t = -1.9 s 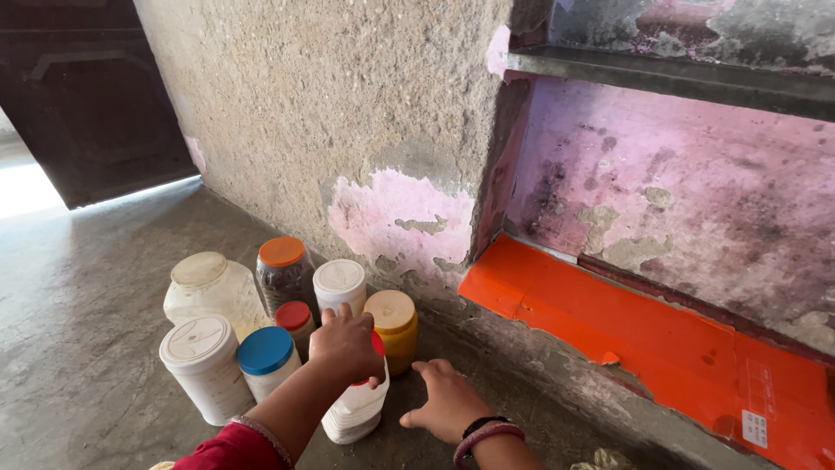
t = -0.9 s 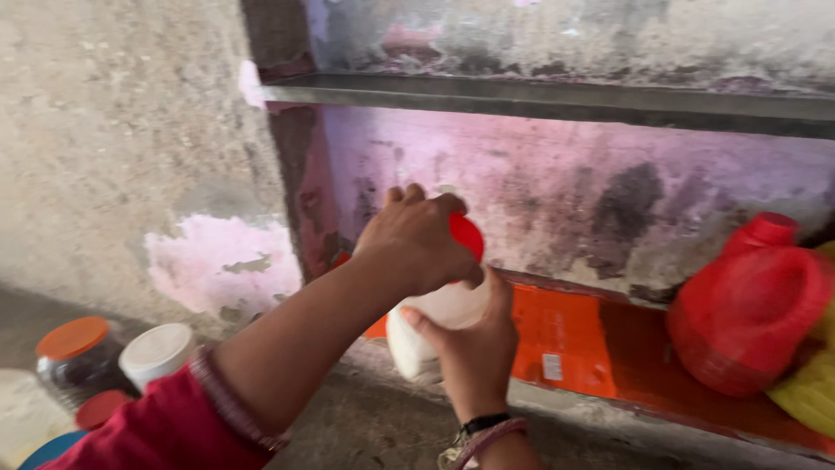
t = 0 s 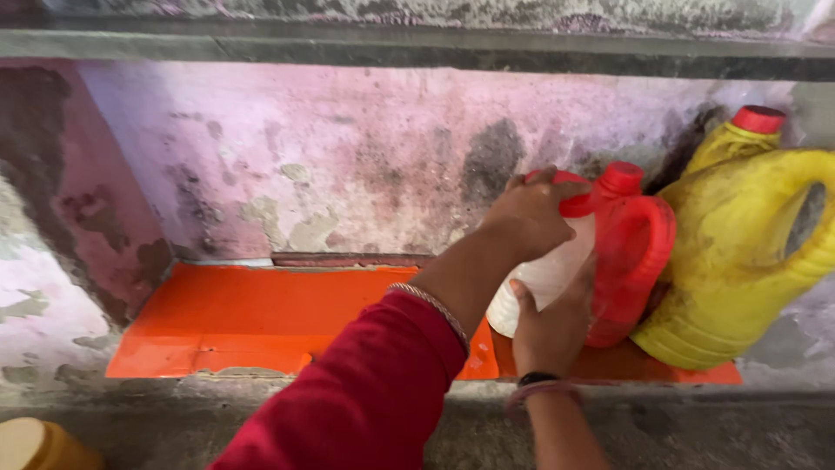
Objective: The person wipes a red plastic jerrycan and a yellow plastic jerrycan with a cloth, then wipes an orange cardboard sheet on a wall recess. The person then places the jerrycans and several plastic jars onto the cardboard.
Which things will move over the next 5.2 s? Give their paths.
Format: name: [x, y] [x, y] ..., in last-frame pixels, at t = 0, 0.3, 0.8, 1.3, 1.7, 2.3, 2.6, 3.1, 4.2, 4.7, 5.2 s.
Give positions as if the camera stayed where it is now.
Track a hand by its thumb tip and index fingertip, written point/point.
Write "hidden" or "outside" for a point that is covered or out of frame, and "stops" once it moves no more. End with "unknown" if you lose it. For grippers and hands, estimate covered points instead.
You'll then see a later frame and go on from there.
large clear jar with red lid: [545, 265] [561, 260] [564, 247] [508, 262] stops
left hand: [574, 237]/[593, 184] [582, 242]/[608, 186] [574, 230]/[601, 178] [367, 335]/[362, 257] [16, 456]/[37, 385] outside outside outside outside outside outside
right hand: [514, 282]/[598, 253] [524, 302]/[546, 302] [530, 289]/[541, 290] [359, 337]/[352, 326] [99, 455]/[128, 443] outside/[11, 456] outside outside outside outside outside

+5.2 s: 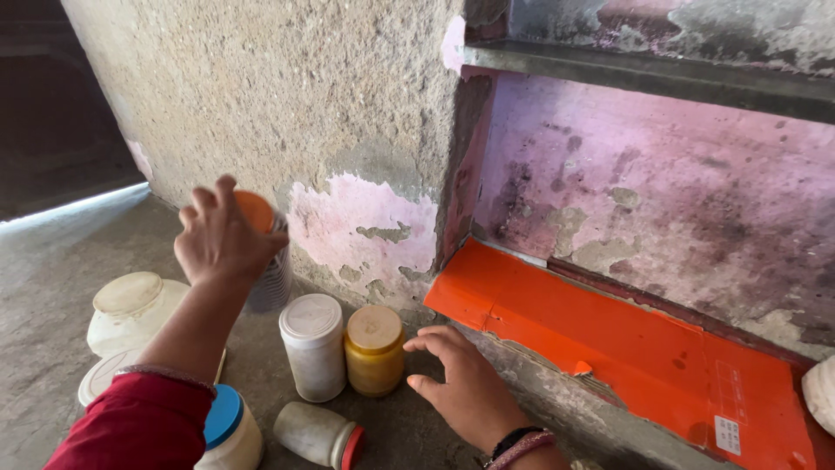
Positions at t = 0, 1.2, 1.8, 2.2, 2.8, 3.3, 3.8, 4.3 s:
dark-filled jar with orange lid: [261, 255] [777, 310] [821, 331] [820, 319] [794, 326] stops
square clear jar with cream lid: [134, 316] [134, 316] [134, 316] [134, 316] [134, 316] [134, 316] [134, 316] [163, 359]
left hand: [283, 246]/[229, 185] outside/[802, 230] outside [768, 310]/[794, 233] [486, 283]/[494, 239] [242, 295]/[254, 268] [156, 314]/[140, 271] [145, 333]/[148, 288]
right hand: [413, 383]/[411, 348] [735, 360]/outside [820, 384]/outside [772, 358]/[799, 341] [565, 291]/[573, 236] [294, 312]/[294, 246] [186, 342]/[188, 287] [205, 351]/[211, 305]

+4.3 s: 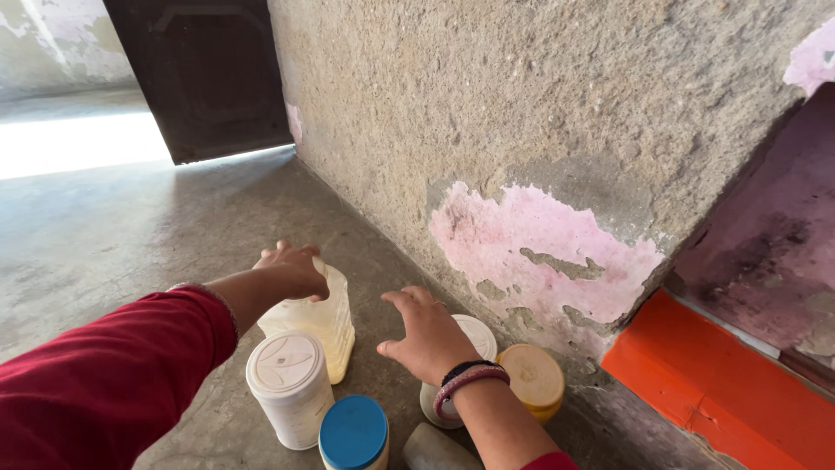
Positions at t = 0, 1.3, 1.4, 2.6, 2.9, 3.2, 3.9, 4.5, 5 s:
square clear jar with cream lid: [311, 320] outside outside outside outside outside outside stops
left hand: [312, 301]/[315, 251] outside outside outside outside [830, 407]/[813, 304] [574, 370]/[571, 304] [483, 382]/[480, 301] [477, 368]/[472, 286]
right hand: [382, 349]/[388, 295] outside outside outside outside outside [624, 378]/[625, 362] [491, 380]/[500, 345] [512, 389]/[519, 353]

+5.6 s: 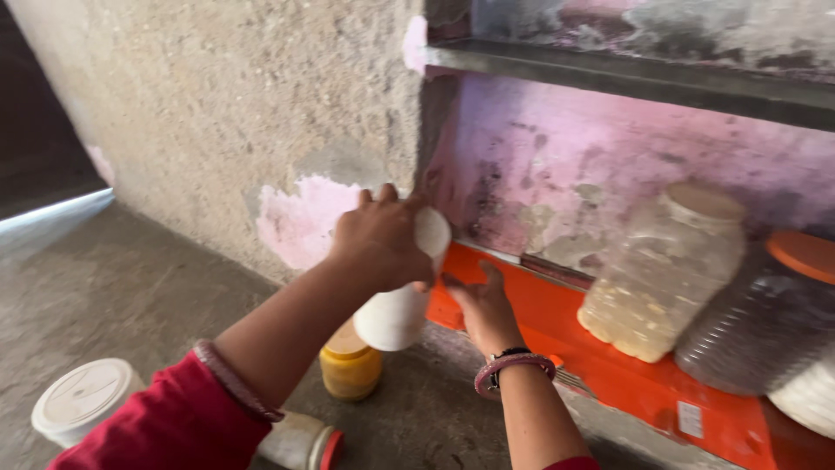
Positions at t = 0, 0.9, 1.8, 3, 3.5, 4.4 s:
plain white canister: [402, 285] [577, 257] [576, 270] stops
white canister with faded print: [86, 402] [86, 402] [86, 402] [86, 402] [86, 402] [137, 319]
left hand: [418, 290]/[424, 199] [605, 260]/[573, 190] [377, 297]/[374, 294] [348, 339]/[315, 302] [192, 349]/[141, 325] [179, 354]/[138, 275]
right hand: [450, 280]/[484, 265] [553, 302]/[576, 285] [385, 320]/[394, 307] [355, 349]/[365, 331] [241, 361]/[258, 332] [254, 332]/[266, 308]

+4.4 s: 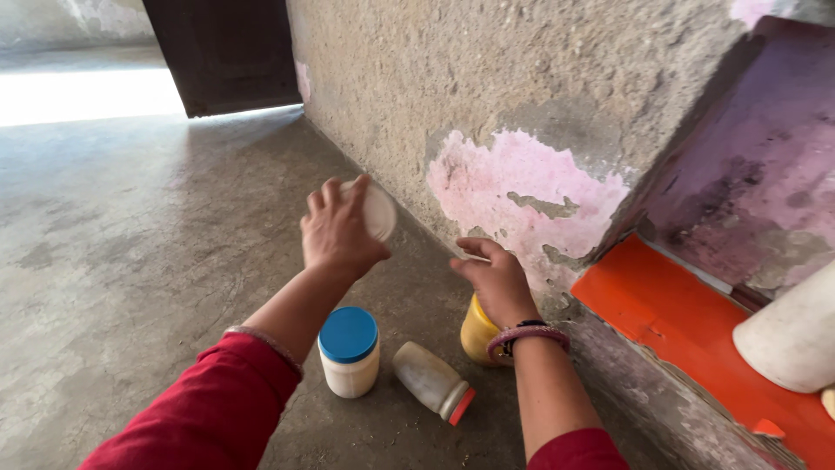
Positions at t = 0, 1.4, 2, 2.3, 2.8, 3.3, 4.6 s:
white canister with faded print: [363, 219] [770, 251] stops
yellow plastic jar: [481, 333] [481, 333] [481, 333] [481, 333] [499, 314] [513, 315] [728, 255]
left hand: [383, 262]/[364, 177] [746, 291]/[714, 223] [647, 291]/[663, 273] [519, 276]/[521, 257] [480, 318]/[468, 264] [531, 333]/[506, 269] [754, 276]/[745, 180]
right hand: [453, 263]/[460, 242] [736, 329]/[769, 317] [683, 323]/[682, 309] [560, 310]/[566, 289] [515, 321]/[540, 288] [522, 336]/[537, 295] [712, 308]/[733, 285]

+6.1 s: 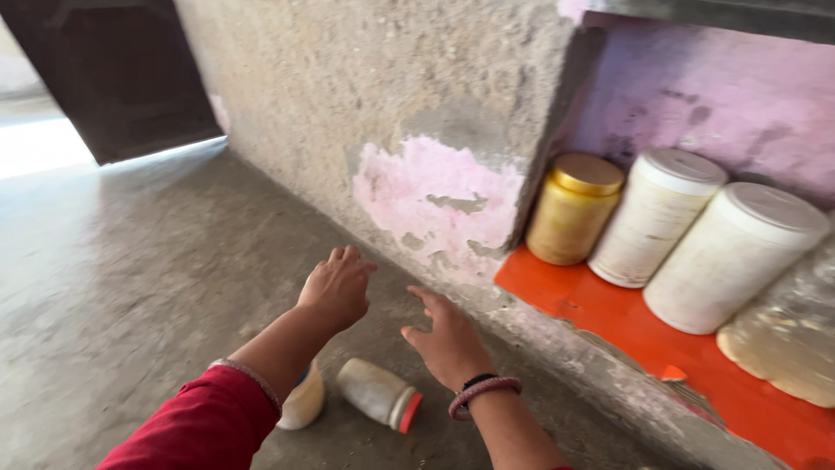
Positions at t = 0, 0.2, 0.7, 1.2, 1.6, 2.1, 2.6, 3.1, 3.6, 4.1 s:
white jar with blue lid: [301, 396] [301, 396] [287, 400] [560, 268] [689, 271] [646, 254] [629, 259] [628, 258] [677, 149] [658, 87]
left hand: [358, 294]/[373, 268] [345, 362]/[338, 318] [319, 404]/[318, 325] [536, 292]/[531, 189] [626, 291]/[646, 192] [646, 263]/[635, 170] [607, 281]/[611, 205] [600, 292]/[569, 221] [632, 211]/[592, 128] [623, 158]/[609, 71]
right hand: [405, 331]/[415, 289] [352, 351]/[362, 301] [347, 390]/[364, 325] [490, 307]/[545, 253] [602, 311]/[656, 285] [616, 331]/[640, 301] [575, 301]/[607, 277] [579, 293]/[643, 258] [606, 222]/[671, 166] [611, 156]/[673, 110]

